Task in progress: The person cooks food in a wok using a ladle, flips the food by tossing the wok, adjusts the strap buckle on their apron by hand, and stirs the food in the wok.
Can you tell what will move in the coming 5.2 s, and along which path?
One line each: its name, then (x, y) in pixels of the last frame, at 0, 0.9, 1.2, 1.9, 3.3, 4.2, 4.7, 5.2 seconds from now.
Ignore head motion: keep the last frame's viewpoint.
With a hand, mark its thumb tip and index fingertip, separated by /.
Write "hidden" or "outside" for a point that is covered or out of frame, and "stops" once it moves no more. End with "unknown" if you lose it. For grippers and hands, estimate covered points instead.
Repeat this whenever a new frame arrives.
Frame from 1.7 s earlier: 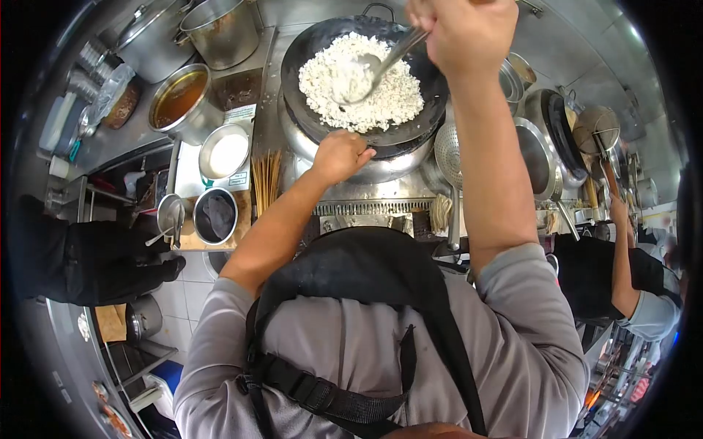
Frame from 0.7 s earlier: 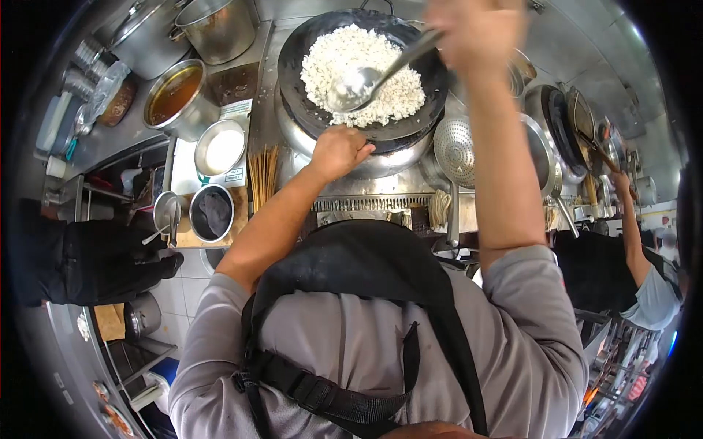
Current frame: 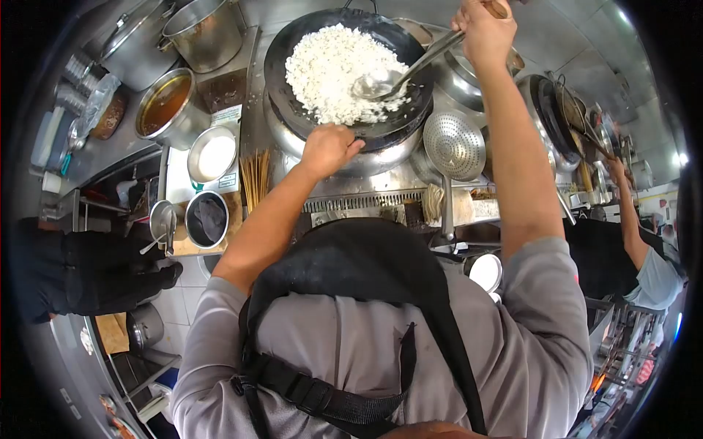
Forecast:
black wok: (348, 75) (354, 73) (354, 73) (354, 73) (350, 72) (352, 100) (353, 101) (355, 82)
steel ladle with wooden handle: (423, 60) (456, 84) (460, 94) (449, 93) (417, 17) (424, 84) (474, 82) (433, 64)
left hand: (359, 148)/(344, 148) (391, 422)/(383, 411) (303, 386)/(292, 378) (323, 383)/(360, 335) (361, 140)/(345, 143) (385, 158)/(357, 167) (368, 175)/(344, 180) (373, 146)/(354, 151)
right hand: outside (498, 51)/(505, 60) (496, 76)/(502, 82) (501, 56)/(507, 62) outside outside unknown

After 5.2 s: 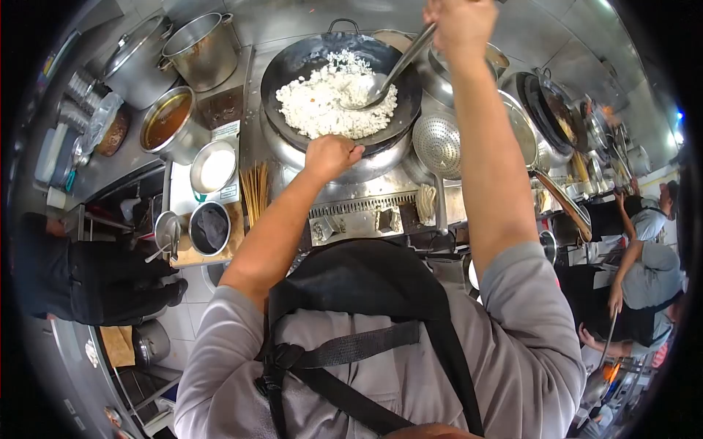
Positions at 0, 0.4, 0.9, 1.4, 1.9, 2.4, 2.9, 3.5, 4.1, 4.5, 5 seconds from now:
steel ladle with wooden handle: (402, 63) (362, 43) (343, 45) (393, 52) (436, 75) (379, 86) (347, 77) (356, 49) (417, 67) (418, 88) (361, 88)
left hand: (362, 149)/(345, 155) (360, 149)/(345, 156) (363, 150)/(346, 156) (363, 149)/(344, 156) (362, 150)/(345, 156) (358, 153)/(344, 157) (359, 152)/(343, 156) (360, 153)/(343, 157) (359, 153)/(343, 157) (358, 152)/(342, 157) (350, 187)/(349, 153)
right hand: outside outside outside outside/(443, 5) outside/(493, 11) (415, 1)/(433, 9) (345, 15)/(361, 20) (366, 8)/(372, 17) (470, 16)/(474, 28) (460, 9)/(473, 21) (355, 27)/(371, 36)

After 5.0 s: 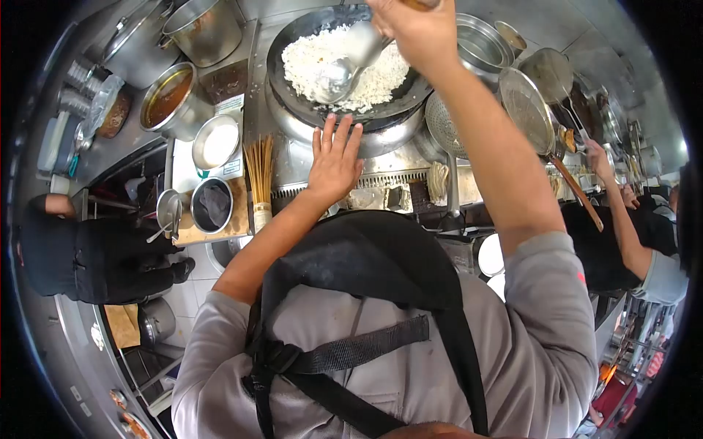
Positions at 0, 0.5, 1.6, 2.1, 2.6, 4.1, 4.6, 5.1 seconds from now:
black wok: (350, 61) (350, 62) (352, 75) (350, 93) (356, 83) (370, 58) (366, 59) (365, 60)
steel ladle with wooden handle: (371, 55) (404, 50) (407, 168) (400, 152) (412, 174) (419, 46) stops
left hand: (358, 162)/(358, 127) (364, 124)/(352, 125) (379, 134)/(354, 143) (359, 175)/(337, 180) (360, 165)/(336, 171) (359, 123)/(345, 128) stops
right hand: outside outside (447, 244)/(445, 205) (441, 236)/(440, 198) (449, 261)/(450, 228) (456, 71)/(444, 52) (456, 63)/(438, 46) (450, 70)/(437, 51)

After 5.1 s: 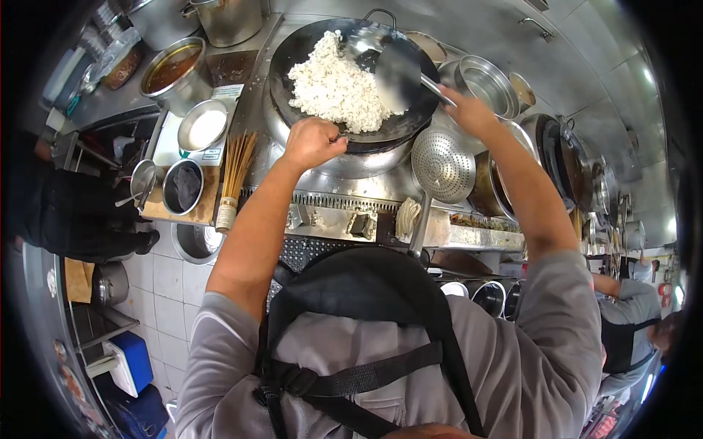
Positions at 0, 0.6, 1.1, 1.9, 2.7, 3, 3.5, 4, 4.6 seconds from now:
black wok: (355, 80) (358, 78) (347, 77) (341, 116) (343, 99) (345, 87) (350, 77) stops
steel ladle with wooden handle: (421, 77) (388, 85) (373, 93) (378, 157) (374, 158) (411, 168) (381, 125) (384, 127) (384, 108)
left hand: (343, 142)/(327, 144) (347, 141)/(328, 143) (347, 143)/(332, 144) (336, 221)/(316, 221) (343, 193)/(323, 196) (343, 158)/(322, 157) (353, 144)/(336, 146) stops
right hand: (448, 110)/(441, 88) (406, 129)/(406, 108) (376, 133)/(384, 117) (404, 228)/(411, 201) (388, 222)/(397, 193) (416, 281)/(425, 247) (380, 173)/(386, 153) (396, 217)/(404, 186) (385, 141)/(391, 134)

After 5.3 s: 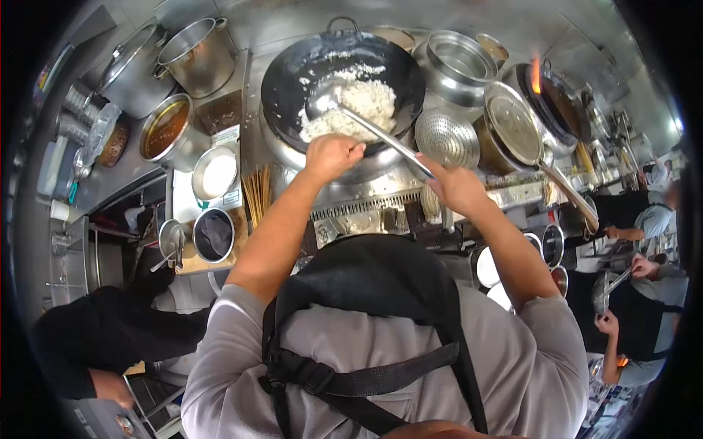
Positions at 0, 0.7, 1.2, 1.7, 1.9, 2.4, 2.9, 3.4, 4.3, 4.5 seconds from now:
black wok: (343, 89) (343, 117) (345, 131) (339, 91) stops
steel ladle with wooden handle: (382, 135) (403, 185) (393, 159) (387, 136) (388, 113) (387, 115) (413, 136) (378, 140) (344, 101) (349, 99)
left hand: (364, 147)/(349, 154) (367, 189)/(346, 194) (369, 225)/(350, 230) (364, 148)/(347, 155) (364, 150)/(348, 156) (361, 151)/(348, 154) stops
right hand: (435, 185)/(421, 158) (448, 255)/(444, 223) (428, 225)/(430, 195) (388, 174)/(392, 161) (403, 168)/(405, 148) (417, 178)/(411, 156) (455, 195)/(445, 178) (413, 170)/(402, 160) (354, 125)/(355, 114) (365, 126)/(362, 120)

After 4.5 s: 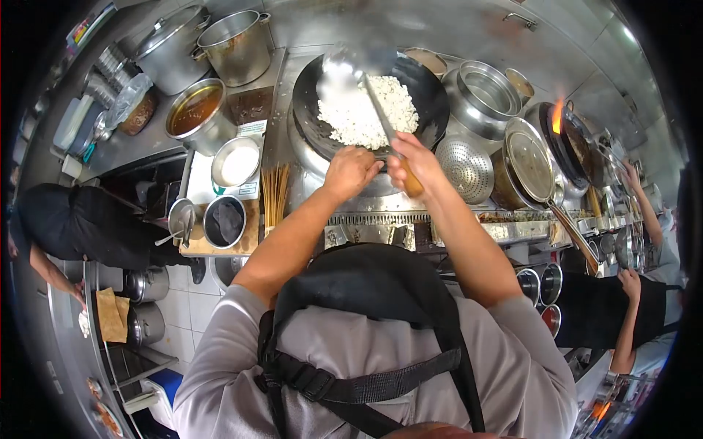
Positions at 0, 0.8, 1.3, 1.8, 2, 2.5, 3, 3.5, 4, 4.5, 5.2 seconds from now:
black wok: (370, 103) (370, 105) (375, 103) (370, 137) (374, 115) (372, 111) (370, 106) (371, 103) (375, 103) (377, 111) (387, 103)
steel ladle with wooden handle: (380, 114) (379, 139) (410, 175) (408, 172) (425, 211) (456, 162) (416, 127) (422, 151) (416, 142) (414, 158) (408, 176)
left hand: (379, 166)/(368, 168) (380, 164)/(368, 168) (388, 164)/(369, 170) (378, 231)/(358, 233) (383, 172)/(362, 177) (383, 167)/(364, 173) (386, 161)/(369, 167) (385, 161)/(368, 166) (384, 161)/(367, 167) (390, 187)/(371, 190) (384, 161)/(369, 167)
right hand: (391, 142)/(389, 136) (399, 173)/(396, 167) (435, 232)/(435, 206) (435, 242)/(439, 213) (454, 277)/(453, 246) (461, 235)/(467, 211) (423, 187)/(427, 167) (433, 202)/(433, 183) (427, 181)/(428, 170) (439, 209)/(440, 182) (427, 272)/(430, 266)

